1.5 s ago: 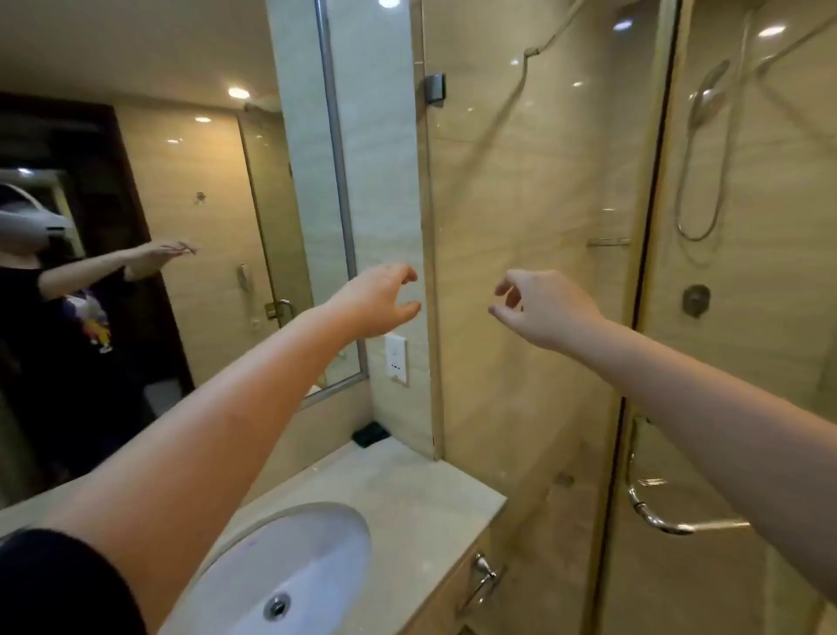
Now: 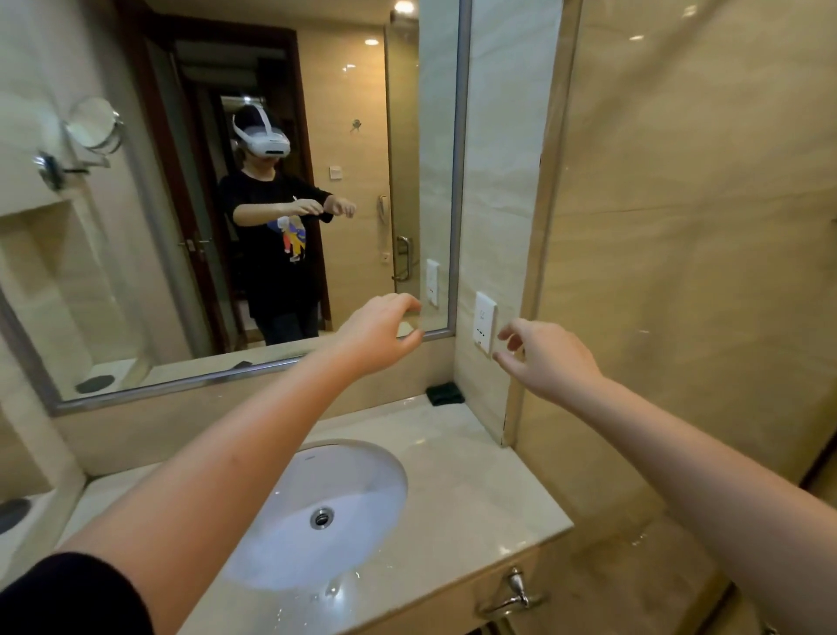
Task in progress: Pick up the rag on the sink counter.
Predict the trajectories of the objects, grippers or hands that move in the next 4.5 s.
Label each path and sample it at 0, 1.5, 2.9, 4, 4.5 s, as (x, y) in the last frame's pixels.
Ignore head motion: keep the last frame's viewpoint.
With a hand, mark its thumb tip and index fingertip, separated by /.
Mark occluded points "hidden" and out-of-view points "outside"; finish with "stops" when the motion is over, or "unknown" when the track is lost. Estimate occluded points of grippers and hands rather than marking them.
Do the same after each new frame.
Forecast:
left hand: (424, 328)/(421, 299) (355, 323)/(347, 309) (373, 325)/(372, 314) (428, 396)/(430, 383) (436, 399)/(437, 390)
right hand: (495, 344)/(500, 329) (377, 314)/(376, 307) (405, 324)/(408, 320) (444, 397)/(442, 382) (445, 401)/(439, 391)

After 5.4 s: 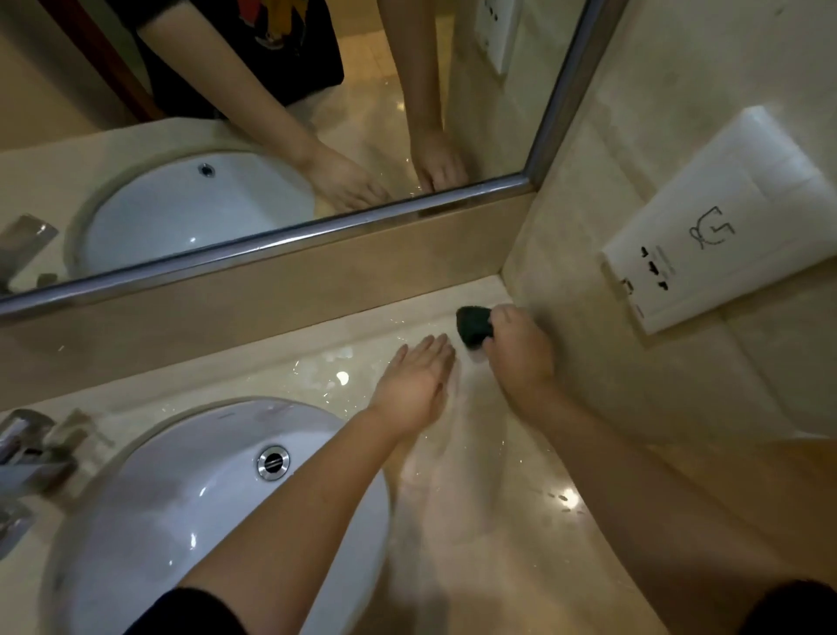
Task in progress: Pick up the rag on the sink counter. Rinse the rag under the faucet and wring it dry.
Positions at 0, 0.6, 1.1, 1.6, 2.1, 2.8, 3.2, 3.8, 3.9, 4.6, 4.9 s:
dark green rag: (479, 326) (502, 357) (488, 441) (386, 537) (328, 521) (364, 472) (435, 376) (448, 349) (448, 342) (379, 326) (311, 351)
left hand: (437, 374)/(449, 333) (410, 411)/(418, 375) (353, 508)/(369, 461) (308, 545)/(322, 492) (315, 532)/(304, 508) (341, 457)/(342, 450) (373, 355)/(383, 348) (419, 367)/(420, 340) (435, 368)/(434, 333) (359, 350)/(363, 317) (299, 372)/(299, 338)
right hand: (494, 332)/(493, 321) (506, 390)/(491, 343) (497, 470)/(484, 421) (392, 563)/(382, 521) (334, 522)/(337, 490) (366, 427)/(373, 414) (483, 353)/(478, 348) (465, 378)/(472, 347) (464, 370)/(471, 336) (380, 348)/(394, 310) (316, 376)/(321, 334)

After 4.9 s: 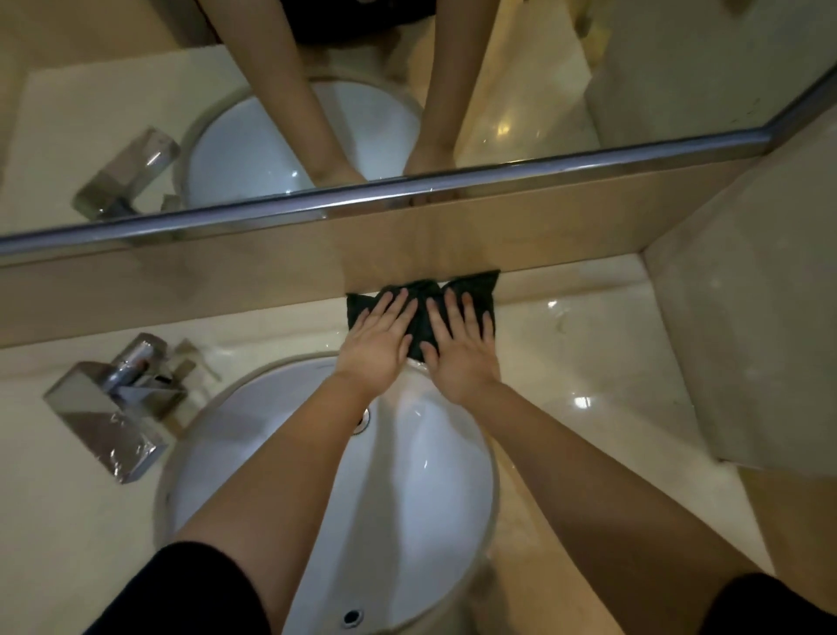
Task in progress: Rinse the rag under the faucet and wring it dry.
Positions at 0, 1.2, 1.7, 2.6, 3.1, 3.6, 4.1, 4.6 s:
dark green rag: (422, 312) (556, 536) outside outside outside outside (111, 585) (166, 525)
left hand: (408, 333)/(410, 296) (513, 553)/(537, 514) outside/(489, 611) outside outside outside (96, 624)/(92, 573) (170, 556)/(173, 518)
right hand: (426, 339)/(435, 295) (530, 572)/(564, 519) outside/(522, 611) outside outside outside outside/(117, 577) (188, 545)/(180, 534)

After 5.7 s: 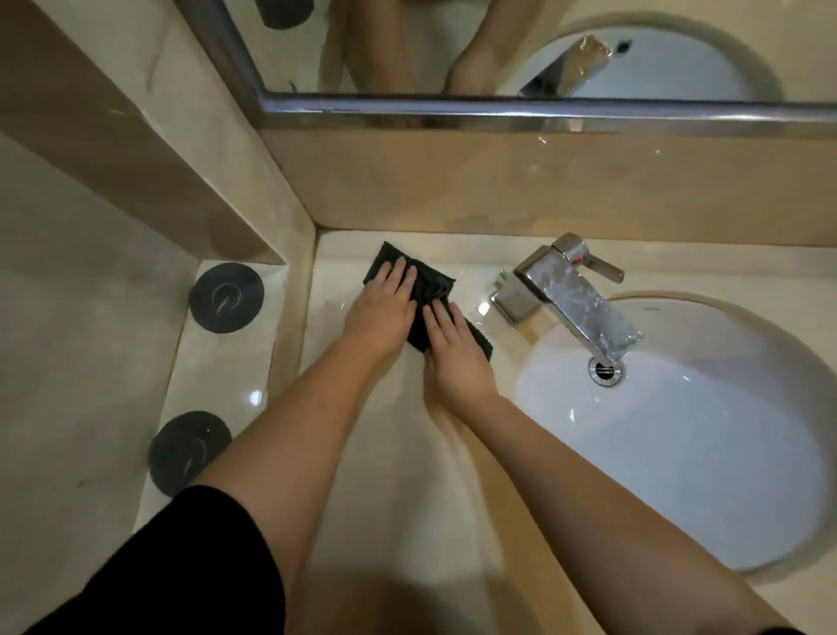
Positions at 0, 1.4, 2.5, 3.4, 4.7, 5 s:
dark green rag: (426, 299) (761, 420) (752, 416) (760, 402) (759, 394) (762, 411)
left hand: (411, 295)/(407, 260) (725, 432)/(736, 415) (730, 398)/(729, 391) (736, 358)/(745, 381) (704, 417)/(758, 374) (742, 398)/(766, 386)
right hand: (433, 340)/(432, 299) (823, 437)/(806, 416) (769, 438)/(768, 402) (823, 418)/(797, 385) (787, 409)/(767, 385) (775, 423)/(780, 390)

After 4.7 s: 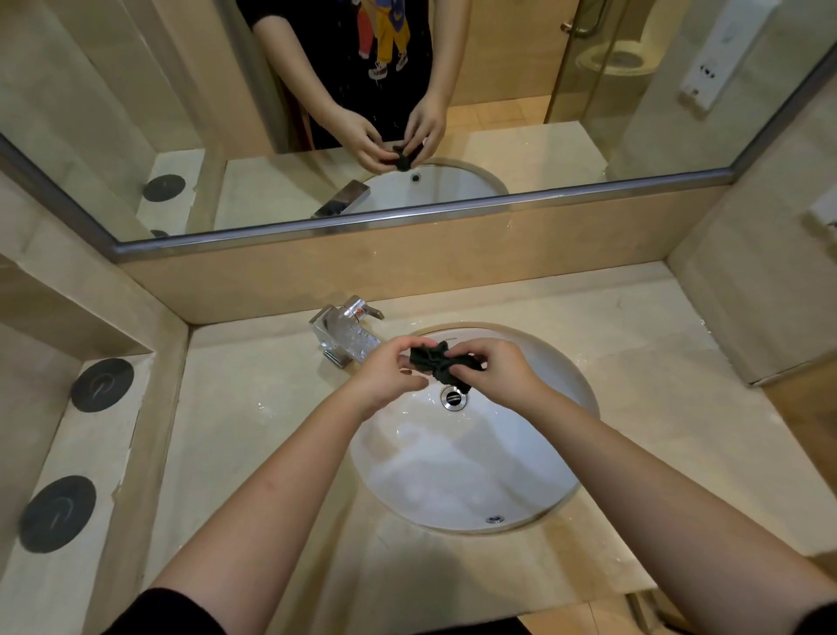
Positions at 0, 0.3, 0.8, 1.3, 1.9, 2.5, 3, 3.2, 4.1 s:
dark green rag: (442, 363) (445, 372) (439, 371) (429, 376) (439, 383) (440, 381) (434, 390) (438, 391) (448, 373)
left hand: (419, 386)/(437, 351) (431, 367)/(438, 356) (419, 363)/(431, 349) (425, 382)/(429, 376) (422, 386)/(432, 374) (428, 380)/(434, 375) (432, 392)/(428, 380) (428, 388)/(428, 374) (431, 375)/(441, 365)
right hand: (456, 367)/(446, 356) (458, 379)/(450, 357) (447, 377)/(448, 360) (461, 373)/(452, 370) (448, 372)/(446, 365) (465, 372)/(462, 368) (462, 380)/(458, 374) (459, 402)/(455, 378) (458, 368)/(455, 372)

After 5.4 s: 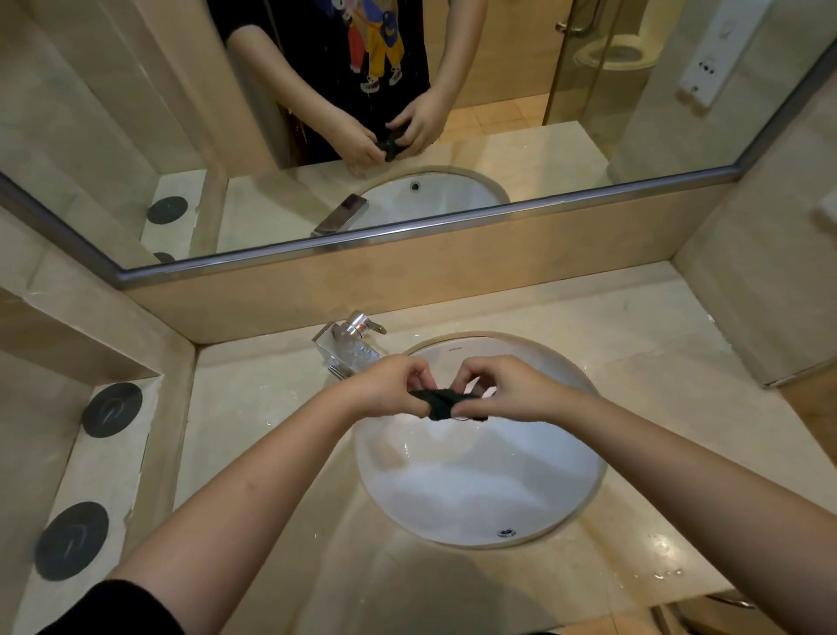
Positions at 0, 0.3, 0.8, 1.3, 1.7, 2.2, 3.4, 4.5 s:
dark green rag: (445, 403) (448, 397) (441, 393) (455, 408) (460, 414) (459, 410) (458, 411) (555, 459)
left hand: (428, 412)/(433, 399) (424, 396)/(434, 384) (430, 403)/(436, 395) (443, 431)/(445, 411) (434, 400)/(448, 395) (453, 409)/(453, 430) (440, 414)/(440, 437) (535, 453)/(537, 444)
right hand: (453, 406)/(461, 396) (456, 414)/(452, 397) (472, 391)/(461, 385) (461, 417)/(454, 403) (476, 433)/(466, 429) (493, 406)/(481, 410) (492, 426)/(491, 412) (570, 476)/(569, 457)

